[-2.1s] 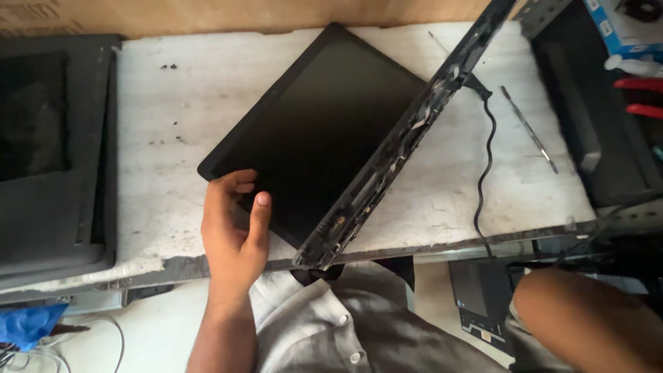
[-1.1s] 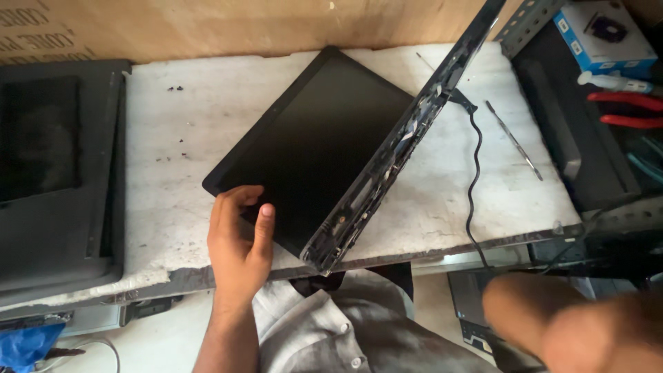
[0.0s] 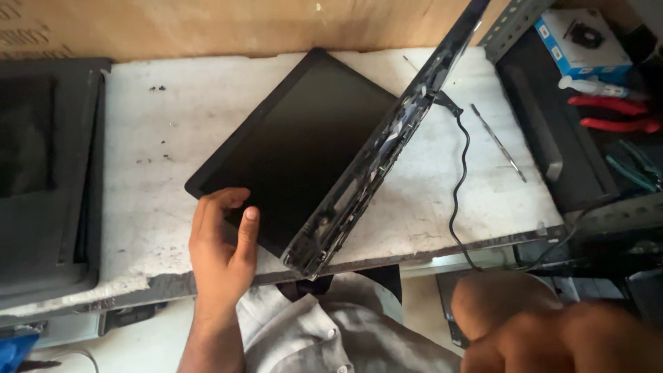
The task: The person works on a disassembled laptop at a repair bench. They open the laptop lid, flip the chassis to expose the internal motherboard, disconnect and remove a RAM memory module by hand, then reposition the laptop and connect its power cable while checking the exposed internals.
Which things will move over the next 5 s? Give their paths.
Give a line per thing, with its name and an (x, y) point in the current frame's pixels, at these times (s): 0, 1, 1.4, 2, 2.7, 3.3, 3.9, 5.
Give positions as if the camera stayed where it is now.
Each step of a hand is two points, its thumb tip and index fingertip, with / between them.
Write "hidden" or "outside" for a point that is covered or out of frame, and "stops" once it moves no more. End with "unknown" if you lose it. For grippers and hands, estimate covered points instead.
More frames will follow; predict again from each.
black disassembled laptop: (340, 161) (340, 159) (340, 159) (341, 157) (339, 156) (342, 161) (344, 161) (351, 152)
left hand: (252, 207)/(243, 197) (252, 207)/(241, 196) (253, 206)/(242, 195) (251, 206)/(241, 195) (253, 208)/(243, 198) (251, 208)/(243, 196) (251, 208)/(243, 196) (306, 268)/(301, 247)

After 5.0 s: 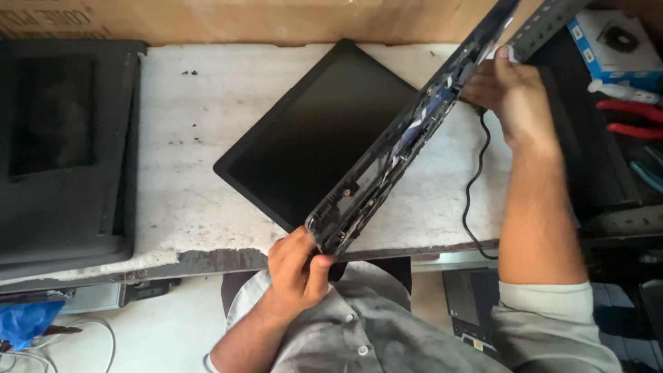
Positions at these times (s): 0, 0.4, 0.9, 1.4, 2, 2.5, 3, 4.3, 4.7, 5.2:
black disassembled laptop: (375, 145) (357, 135) (342, 125) (348, 125) (349, 120) (349, 122) (351, 121) (346, 128) stops
left hand: (330, 251)/(324, 232) (253, 223)/(261, 210) (243, 213)/(265, 214) (243, 215)/(262, 192) (233, 224)/(261, 207) (230, 221)/(260, 211) (219, 229)/(257, 211) stops
right hand: (505, 49)/(477, 69) (486, 73)/(464, 90) (474, 68)/(444, 83) (480, 67)/(455, 82) (497, 59)/(463, 89) (498, 67)/(462, 95) (498, 66)/(462, 92) (490, 67)/(453, 88) stops

